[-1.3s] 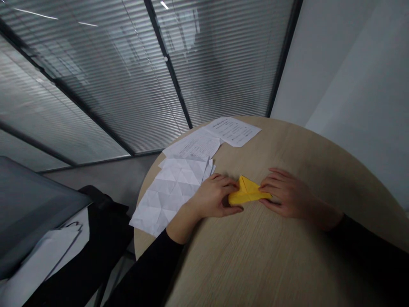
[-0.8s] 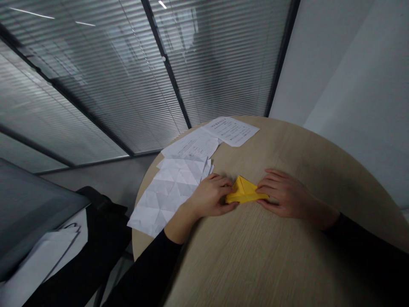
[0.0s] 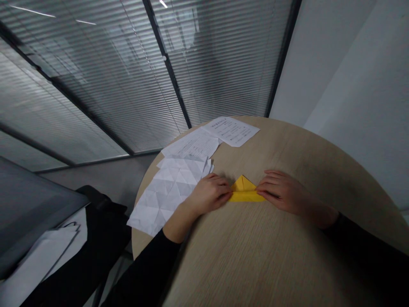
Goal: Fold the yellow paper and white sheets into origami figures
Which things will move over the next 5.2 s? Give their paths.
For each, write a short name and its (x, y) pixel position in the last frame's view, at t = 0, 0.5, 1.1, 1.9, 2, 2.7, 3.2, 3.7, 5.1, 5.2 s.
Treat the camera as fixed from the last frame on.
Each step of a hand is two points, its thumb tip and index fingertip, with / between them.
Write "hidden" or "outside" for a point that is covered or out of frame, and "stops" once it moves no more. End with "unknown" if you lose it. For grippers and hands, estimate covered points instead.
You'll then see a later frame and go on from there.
left hand: (232, 194)/(231, 197) (231, 191)/(229, 194) (229, 188)/(229, 192) (239, 197)/(242, 193) (242, 196)/(243, 193) (239, 191)/(236, 193) (242, 190)/(238, 190) (244, 189)/(239, 191) (227, 193)/(230, 183) (227, 193)/(230, 183)
right hand: (259, 191)/(256, 195) (259, 187)/(258, 190) (258, 188)/(258, 188) (256, 191)/(252, 193) (255, 191)/(252, 195) (254, 190)/(249, 189) (254, 188)/(248, 186) (254, 187)/(249, 185) stops

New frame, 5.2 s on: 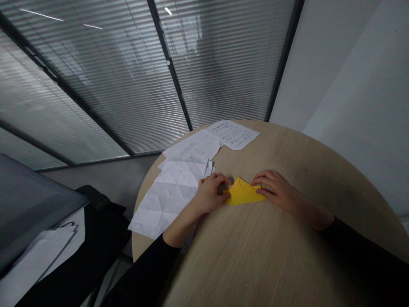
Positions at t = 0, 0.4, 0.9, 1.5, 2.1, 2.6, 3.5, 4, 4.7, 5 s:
yellow folded origami paper: (243, 193) (243, 192) (243, 192) (245, 191) (247, 192) (249, 195) (249, 195) (249, 190) stops
left hand: (227, 196)/(230, 186) (223, 196)/(228, 187) (225, 188)/(228, 187) (230, 195)/(234, 192) (240, 198)/(238, 190) (249, 198)/(243, 200) (246, 197)/(240, 199) (244, 191)/(239, 196) (241, 188)/(235, 198) (237, 187)/(234, 195)
right hand: (257, 189)/(252, 186) (256, 189)/(251, 186) (257, 189)/(252, 187) (256, 193)/(255, 189) (257, 192)/(254, 184) (249, 199)/(258, 202) (251, 196)/(261, 201) (254, 191)/(263, 197) (257, 187)/(264, 196) (261, 187)/(259, 192)

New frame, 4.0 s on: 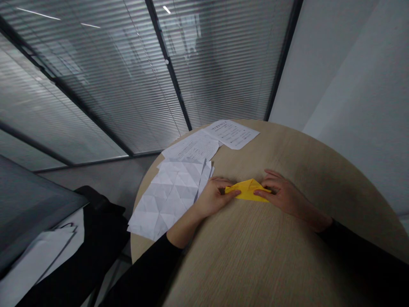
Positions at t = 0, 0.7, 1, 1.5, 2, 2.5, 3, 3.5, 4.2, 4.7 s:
yellow folded origami paper: (249, 190) (250, 188) (249, 187) (249, 185) (249, 189) (249, 194) (249, 194) (250, 198) (250, 206) (251, 204)
left hand: (244, 191)/(238, 196) (240, 188)/(234, 198) (236, 187)/(234, 195) (232, 185)/(233, 189) (236, 193)/(240, 190) (242, 203)/(244, 203) (235, 194)/(239, 181) (236, 192)/(237, 192) (240, 203)/(238, 198) (245, 205)/(242, 201)
right hand: (253, 191)/(262, 197) (257, 187)/(264, 196) (260, 187)/(258, 191) (263, 184)/(259, 187) (264, 184)/(257, 185) (258, 192)/(254, 195) (254, 192)/(251, 183) (257, 190)/(257, 191) (260, 195)/(260, 197) (260, 191)/(259, 195)

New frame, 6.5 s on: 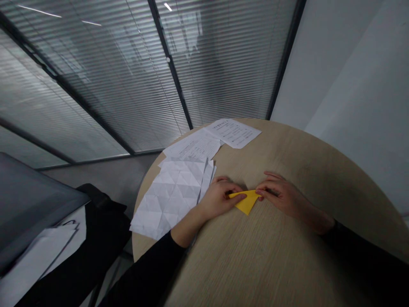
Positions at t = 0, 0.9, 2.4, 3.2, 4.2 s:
yellow folded origami paper: (247, 200) (247, 203) (244, 199) (244, 190) (247, 187)
left hand: (246, 196)/(241, 198) (245, 195)/(243, 200) (237, 191)/(237, 195) (228, 183)/(228, 186) (230, 185)/(232, 184)
right hand: (256, 190)/(257, 195) (256, 192)/(258, 199) (256, 188)/(255, 192) (260, 181)/(258, 182) (263, 180)/(261, 181)

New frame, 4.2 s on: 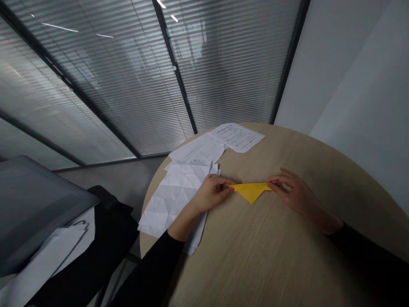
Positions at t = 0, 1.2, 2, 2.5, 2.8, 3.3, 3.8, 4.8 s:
yellow folded origami paper: (251, 191) (251, 193) (249, 189) (256, 191) (256, 199) (252, 201) (250, 199) (250, 192)
left hand: (234, 189)/(237, 188) (232, 186)/(231, 191) (235, 192)/(237, 186) (238, 192)/(242, 185) (240, 202)/(245, 201) (239, 200)/(242, 199) (238, 202)/(242, 199) (241, 199)/(246, 199)
right hand: (268, 184)/(266, 185) (268, 185)/(265, 187) (269, 189)/(264, 191) (273, 183)/(272, 186) (268, 187)/(266, 188) (255, 211)/(248, 202) (259, 207)/(247, 197) (253, 192)/(251, 191)

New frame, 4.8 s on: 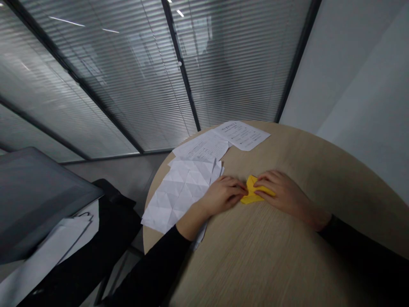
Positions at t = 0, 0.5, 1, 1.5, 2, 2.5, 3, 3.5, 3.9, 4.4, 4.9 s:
yellow folded origami paper: (253, 190) (251, 191) (251, 191) (257, 191) (256, 200) (258, 197) (253, 195) (255, 189) (254, 186) (256, 192) (256, 195)
left hand: (244, 196)/(249, 197) (242, 194)/(239, 188) (242, 192)/(240, 187) (242, 193)/(241, 190) (243, 194)/(242, 190) (242, 192)/(242, 195) (243, 191)/(239, 194) (244, 200)/(243, 195) (246, 196)/(241, 196) (247, 196)/(245, 196) (242, 197)/(253, 194)
right hand: (256, 190)/(254, 189) (263, 196)/(254, 198) (261, 196)/(254, 198) (259, 195)/(256, 180) (263, 194)/(261, 195) (263, 191)/(259, 188) (262, 193)/(256, 194) (265, 193)/(262, 182) (271, 188)/(270, 184) (270, 188)/(267, 188) (268, 189)/(269, 187)

